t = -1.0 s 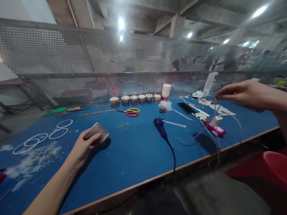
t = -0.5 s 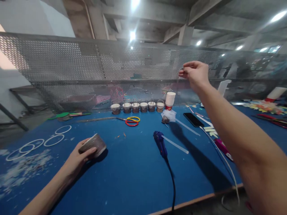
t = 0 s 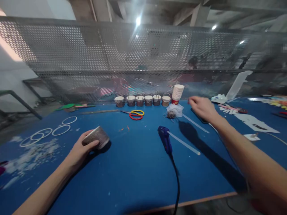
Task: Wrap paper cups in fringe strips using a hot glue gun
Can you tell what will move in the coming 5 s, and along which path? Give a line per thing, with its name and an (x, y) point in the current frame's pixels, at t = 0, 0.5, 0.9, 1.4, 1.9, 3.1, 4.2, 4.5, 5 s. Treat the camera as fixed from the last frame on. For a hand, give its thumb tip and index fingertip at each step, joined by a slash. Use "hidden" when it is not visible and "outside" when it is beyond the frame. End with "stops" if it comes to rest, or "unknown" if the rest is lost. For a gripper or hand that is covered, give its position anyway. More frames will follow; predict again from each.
brown wrapped paper cup: (97, 138) (95, 141) (96, 140) (95, 142) (62, 146) outside (10, 161) (84, 141) (129, 132)
blue hot glue gun: (165, 138) (169, 128) (164, 114) (158, 126) stops
left hand: (101, 139)/(96, 131) (101, 141)/(95, 133) (100, 142)/(96, 133) (99, 142)/(96, 134) (67, 150)/(66, 137) outside (19, 156)/(25, 149) (84, 139)/(89, 135) (131, 135)/(127, 124)
right hand: (191, 103)/(185, 105) (167, 133)/(167, 130) (161, 120)/(163, 118) (155, 137)/(157, 131) (90, 152)/(96, 138) unknown

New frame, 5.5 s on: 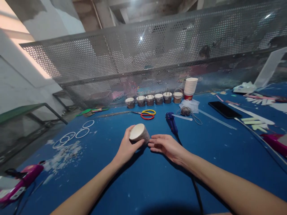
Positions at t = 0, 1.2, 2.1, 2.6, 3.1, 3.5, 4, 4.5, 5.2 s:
brown wrapped paper cup: (139, 135) (152, 137) stops
blue hot glue gun: (171, 122) (171, 122) (171, 122) (171, 122) (171, 122) (171, 122) (170, 117) (179, 119) (179, 124)
left hand: (143, 139)/(136, 127) (131, 131)/(132, 133) (112, 145)/(108, 136) (132, 136)/(130, 130) unknown
right hand: (152, 142)/(151, 138) (156, 135)/(158, 124) (217, 172)/(209, 165) (223, 168)/(216, 165) (230, 162)/(217, 159) (205, 155)/(198, 147) (167, 124)/(169, 119) (175, 123)/(177, 120) (203, 108)/(205, 108)

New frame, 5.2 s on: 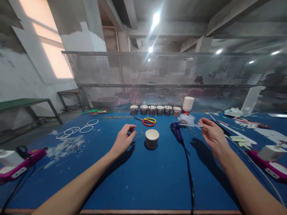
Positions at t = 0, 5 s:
translucent white fringe strip: (187, 119) (183, 91)
left hand: (135, 132)/(137, 129) (141, 148)/(147, 147)
right hand: (197, 119)/(199, 120) (185, 92)/(186, 92)

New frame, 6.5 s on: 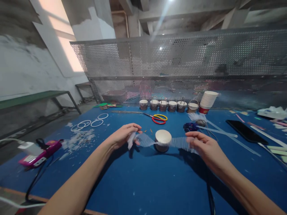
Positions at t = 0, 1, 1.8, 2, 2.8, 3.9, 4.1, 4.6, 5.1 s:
translucent white fringe strip: (161, 143) (101, 175) (165, 164) (154, 167) (183, 171) (118, 152) (107, 149) (132, 145) (157, 134)
left hand: (140, 130)/(141, 129) (98, 159)/(104, 151) (143, 176)/(154, 155) (112, 185)/(131, 156) (183, 188)/(181, 149) unknown
right hand: (188, 140)/(186, 136) (178, 199)/(170, 198) (179, 159)/(179, 164) (178, 161)/(177, 166) (188, 163)/(174, 156) outside (212, 183)/(207, 164) outside (167, 144)/(163, 129)

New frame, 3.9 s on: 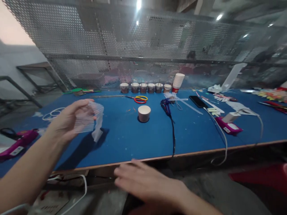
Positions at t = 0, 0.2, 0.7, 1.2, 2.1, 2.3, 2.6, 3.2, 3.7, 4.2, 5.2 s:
translucent white fringe strip: (107, 122) (95, 121) (118, 116) (137, 105) (139, 108) (140, 108) (140, 107) (139, 106) (134, 103) (131, 106) (133, 109)
right hand: (136, 200)/(125, 168) (173, 131)/(172, 124) (195, 144)/(187, 142) (145, 111)/(142, 103) (149, 110)/(147, 109) (151, 113)/(146, 108) (151, 120)/(147, 108) (151, 107)/(151, 105) (151, 107)/(144, 104) (147, 114)/(145, 117) (148, 112)/(143, 108)

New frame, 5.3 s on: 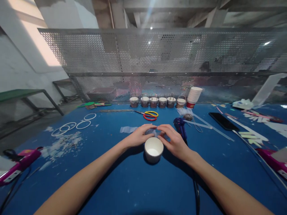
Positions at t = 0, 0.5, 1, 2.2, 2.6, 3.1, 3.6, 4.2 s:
translucent white fringe strip: (143, 130) (152, 130) (147, 132) (151, 131) (152, 130) (152, 133) stops
left hand: (154, 135)/(158, 129) (148, 131)/(148, 133) (145, 132)/(149, 134) (146, 131)/(146, 131) (145, 130)/(147, 131) (146, 134)/(148, 135) (145, 133)/(147, 134) (146, 136)/(149, 137)
right hand: (161, 136)/(156, 131) (166, 125)/(162, 128) (159, 129)/(156, 125) (159, 133)/(160, 130) (160, 133)/(160, 134) (159, 136)/(159, 137) (158, 134)/(157, 138) (161, 138)/(157, 138)

